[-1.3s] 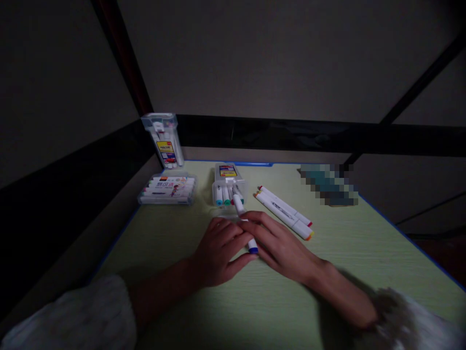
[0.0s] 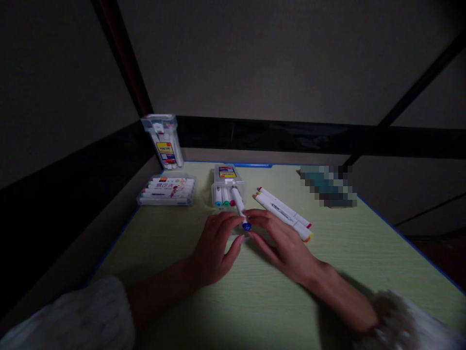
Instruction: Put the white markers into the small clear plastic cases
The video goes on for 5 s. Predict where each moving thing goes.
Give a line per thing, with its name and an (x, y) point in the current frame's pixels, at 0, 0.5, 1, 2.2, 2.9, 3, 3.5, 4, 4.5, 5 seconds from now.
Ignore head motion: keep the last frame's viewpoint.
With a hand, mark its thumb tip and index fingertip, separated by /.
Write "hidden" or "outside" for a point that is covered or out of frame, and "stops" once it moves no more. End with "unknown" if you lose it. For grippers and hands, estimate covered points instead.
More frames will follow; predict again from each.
white marker with blue end: (240, 206) (239, 202) (238, 197) (235, 193) (234, 192) stops
left hand: (239, 234)/(247, 222) (238, 235)/(247, 214) (238, 231)/(245, 207) (238, 231)/(245, 204) (237, 231)/(244, 209) (237, 231)/(244, 209) (237, 231)/(244, 209) (238, 232)/(243, 213) (237, 231)/(242, 212) (236, 232)/(242, 217)
right hand: (252, 236)/(243, 228) (254, 234)/(242, 221) (252, 233)/(238, 212) (247, 236)/(236, 211) (247, 238)/(234, 214) (246, 239)/(234, 214) (246, 238)/(234, 213) (245, 240)/(233, 214) (246, 238)/(235, 219) (256, 225)/(251, 223)

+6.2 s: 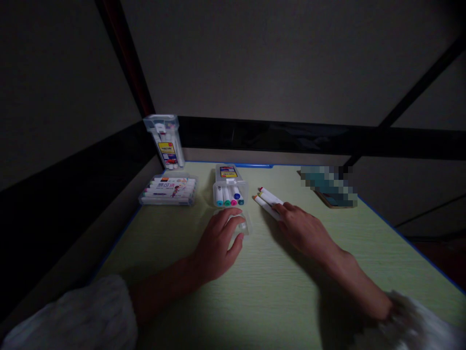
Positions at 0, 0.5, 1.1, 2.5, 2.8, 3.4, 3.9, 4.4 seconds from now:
white marker with orange ends: (275, 214) (275, 214) (275, 214) (274, 207) (271, 204) (266, 201) (252, 218) (251, 226)
left hand: (239, 233)/(247, 225) (239, 233)/(247, 225) (240, 234)/(248, 228) (239, 235)/(248, 230) (239, 235)/(248, 229) (239, 234)/(249, 220) (238, 234)/(242, 215) (241, 236)/(242, 214)
right hand: (285, 220)/(275, 211) (285, 222)/(274, 213) (279, 222)/(272, 212) (278, 215)/(268, 201) (274, 213)/(264, 199) (272, 214)/(262, 198) (262, 227)/(249, 215) (260, 233)/(245, 224)

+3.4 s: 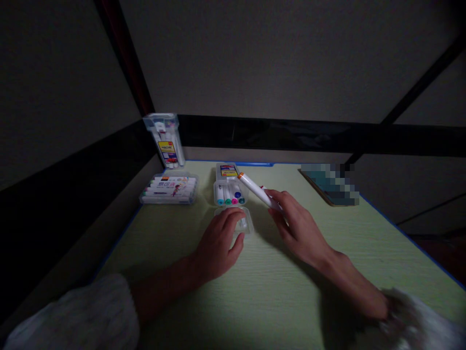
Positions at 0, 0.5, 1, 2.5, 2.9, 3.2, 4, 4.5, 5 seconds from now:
white marker with orange ends: (267, 198) (253, 216) (252, 224) (253, 237) (252, 238) (252, 238) (254, 252) (254, 265) (253, 265)
left hand: (240, 233)/(250, 218) (239, 232)/(243, 213) (242, 234)/(243, 212) (246, 247)/(255, 234) (247, 249)/(255, 236) (246, 249)/(255, 236) (250, 256)/(259, 248) (253, 260)/(265, 248) (254, 260)/(264, 248)
right hand: (273, 212)/(262, 196) (263, 225)/(250, 213) (261, 231)/(246, 222) (266, 225)/(254, 226) (264, 225)/(253, 226) (264, 225)/(254, 227) (260, 228)/(253, 228) (255, 235)/(248, 234) (253, 235)/(246, 234)

